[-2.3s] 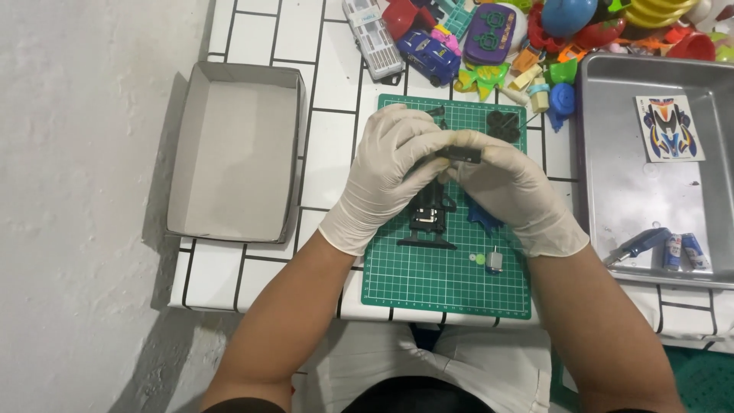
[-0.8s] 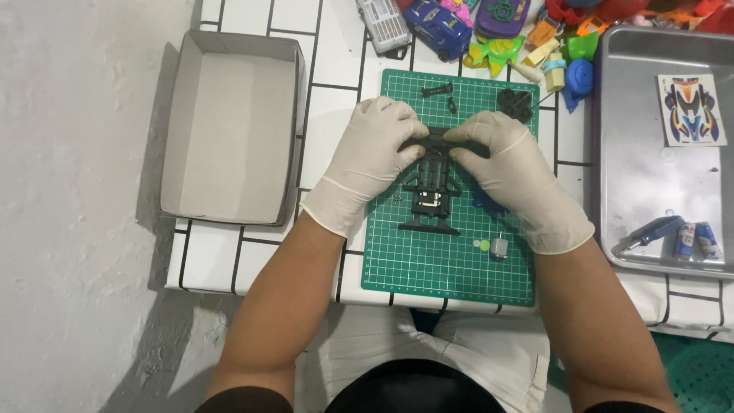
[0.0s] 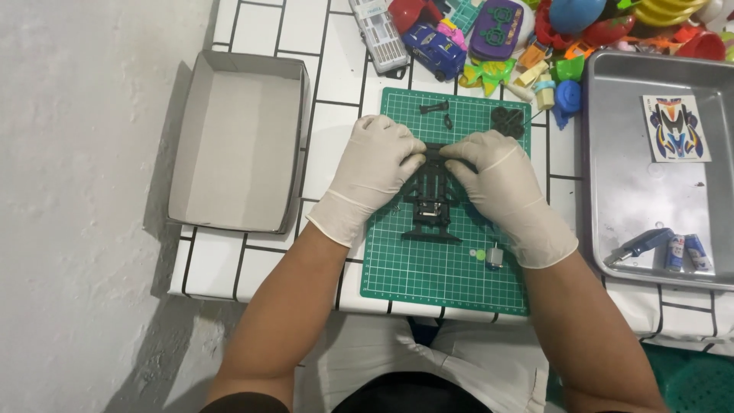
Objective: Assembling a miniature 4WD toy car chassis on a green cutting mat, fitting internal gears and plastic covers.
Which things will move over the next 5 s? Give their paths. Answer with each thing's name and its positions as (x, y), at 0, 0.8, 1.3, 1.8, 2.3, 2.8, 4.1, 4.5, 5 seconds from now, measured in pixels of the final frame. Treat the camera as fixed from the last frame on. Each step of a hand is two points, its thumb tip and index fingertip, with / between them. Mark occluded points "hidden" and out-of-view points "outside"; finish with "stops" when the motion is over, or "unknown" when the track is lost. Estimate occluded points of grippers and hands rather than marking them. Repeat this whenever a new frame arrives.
black toy car chassis: (432, 197) (441, 175) (438, 160) (446, 161) (445, 160) (440, 161) (430, 188) (431, 193) (434, 195)
black bumper plate: (434, 151) (444, 121) (452, 113) (463, 131) (462, 130) (457, 125) (441, 129) (444, 138) (449, 139)
left hand: (425, 157)/(422, 153) (431, 131)/(426, 133) (428, 125)/(423, 113) (448, 143)/(439, 110) (442, 141)/(441, 116) (437, 134)/(440, 115) (443, 135)/(431, 131) (450, 139)/(440, 140) (450, 140)/(441, 144)
right hand: (450, 160)/(446, 154) (463, 136)/(460, 124) (458, 134)/(480, 118) (468, 148)/(475, 136) (463, 149)/(473, 134) (461, 147)/(468, 135) (441, 163)/(445, 114) (446, 160)/(444, 122) (450, 161)/(452, 127)

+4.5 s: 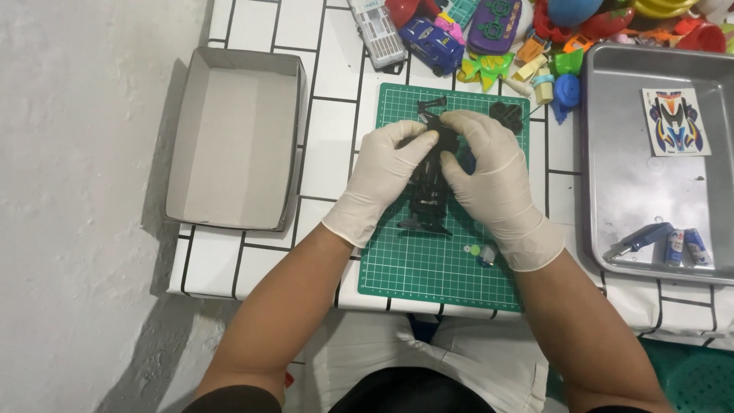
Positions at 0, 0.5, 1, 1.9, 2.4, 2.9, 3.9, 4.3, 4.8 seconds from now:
black bumper plate: (442, 132) (448, 133) (437, 130) (430, 150) (439, 148) (429, 150) (430, 151) (440, 153) (440, 153)
small black plastic bar: (431, 103) (431, 103) (431, 103) (431, 103) (431, 103) (431, 103) (431, 103) (431, 103) (424, 116)
left hand: (448, 132)/(438, 135) (447, 134)/(439, 139) (437, 130)/(431, 134) (380, 101)/(380, 80) (414, 124)/(420, 109) (427, 155)/(430, 131) (427, 158)/(429, 134) (426, 139)/(424, 106) (427, 138)/(422, 101)
right hand: (444, 154)/(442, 116) (449, 155)/(450, 121) (443, 155)/(443, 138) (441, 165)/(438, 144) (451, 159)/(447, 131) (440, 174)/(434, 137) (441, 165)/(435, 139) (452, 147)/(444, 123) (449, 148)/(444, 126)

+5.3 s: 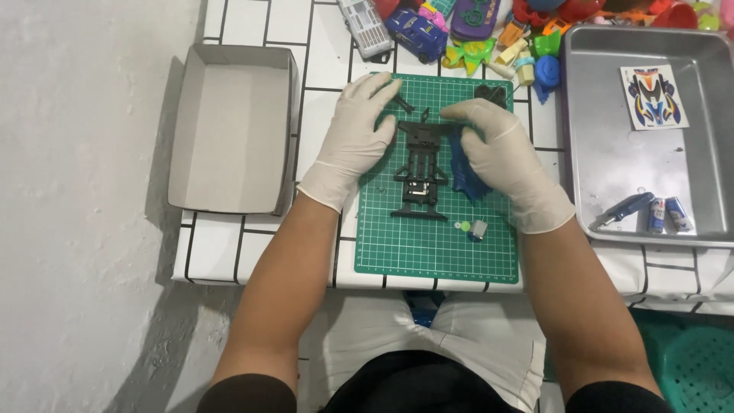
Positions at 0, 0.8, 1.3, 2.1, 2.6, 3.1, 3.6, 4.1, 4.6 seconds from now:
blue car body shell: (464, 169) (480, 166) (488, 157) (458, 142) (455, 149) (458, 153) (451, 155) (428, 130) (480, 134)
left hand: (388, 116)/(400, 81) (427, 171)/(431, 123) (452, 155)/(448, 91) (464, 176)/(450, 97) (467, 175)/(456, 102) (468, 187)/(466, 115) (466, 181)/(467, 117) (415, 107)/(411, 52) (394, 119)/(396, 113)
right hand: (471, 131)/(442, 113) (469, 200)/(474, 161) (470, 195)/(493, 135) (434, 187)/(472, 121) (429, 195)/(470, 128) (436, 205)/(479, 141) (431, 206)/(475, 139) (429, 194)/(459, 118) (507, 150)/(501, 123)

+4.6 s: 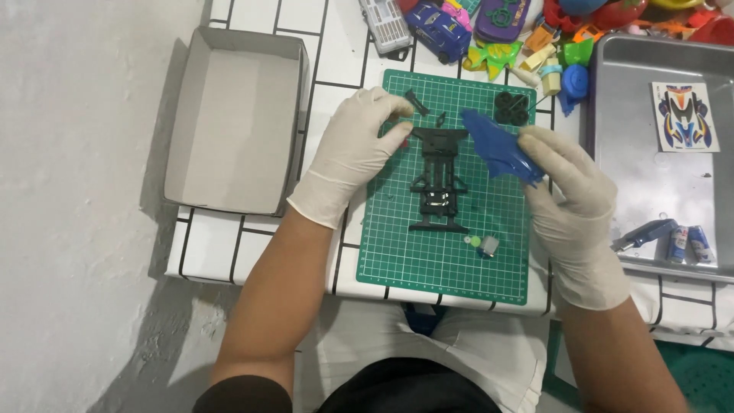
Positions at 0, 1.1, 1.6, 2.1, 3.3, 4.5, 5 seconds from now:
blue car body shell: (501, 148) (485, 188) stops
small red roller: hidden (445, 139) (467, 128) (470, 131) (468, 133) hidden hidden
left hand: (409, 124)/(412, 117) (452, 144)/(449, 128) (454, 155)/(447, 111) (445, 167)/(446, 130) stops
right hand: (529, 167)/(526, 139) (476, 164)/(471, 135) (470, 133)/(468, 116) (469, 134)/(468, 119) (472, 137)/(469, 126) stops

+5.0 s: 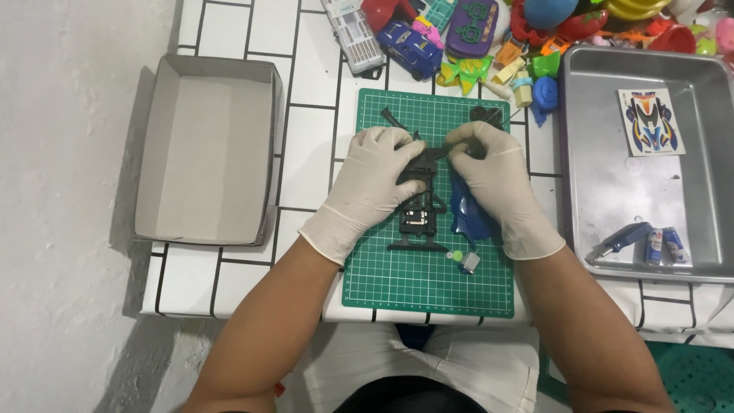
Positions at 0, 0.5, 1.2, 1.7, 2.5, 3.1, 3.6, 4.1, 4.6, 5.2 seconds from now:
left hand: (424, 186)/(423, 149) (425, 187)/(424, 151) (425, 186)/(424, 151) (424, 187)/(425, 152) (424, 187)/(425, 152) (431, 179)/(426, 140) (387, 167)/(384, 156) (386, 145)/(387, 137) (385, 149)/(388, 143) (408, 139)/(402, 133)
right hand: (452, 157)/(444, 142) (448, 144)/(444, 137) (448, 154)/(444, 139) (448, 155)/(442, 142) (448, 155)/(444, 139) (446, 157)/(449, 135) (485, 134)/(479, 114) (480, 134)/(472, 118) (473, 137)/(465, 123) (404, 144)/(402, 135)

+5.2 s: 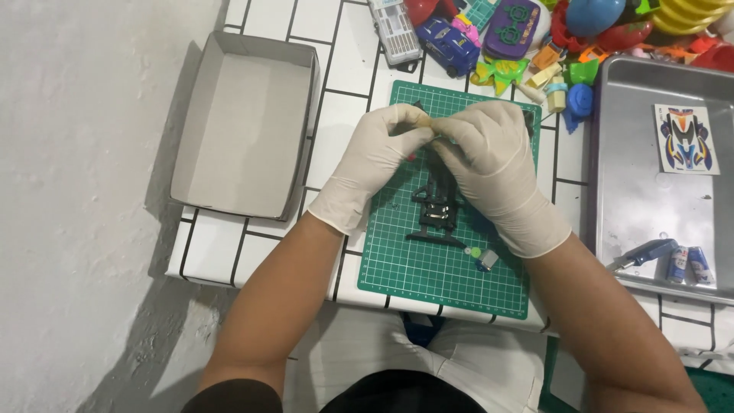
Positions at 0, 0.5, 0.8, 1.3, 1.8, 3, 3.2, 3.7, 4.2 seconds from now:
small red roller: (412, 157) (412, 157) (412, 157) (412, 157) (412, 157) (444, 153) (445, 160) (521, 183) (467, 249)
left hand: (439, 131)/(434, 125) (434, 166)/(401, 88) (428, 169)/(400, 91) (430, 172)/(403, 90) (431, 172)/(406, 90) (453, 162)/(447, 127) (450, 166)/(447, 129) (449, 241)/(470, 171) (442, 234)/(459, 181)
right hand: (435, 135)/(435, 125) (425, 140)/(422, 129) (420, 143)/(419, 135) (417, 143)/(416, 139) (435, 145)/(428, 133) (448, 160)/(446, 143) (444, 165)/(444, 148) (519, 191)/(524, 176) (464, 257)/(471, 242)

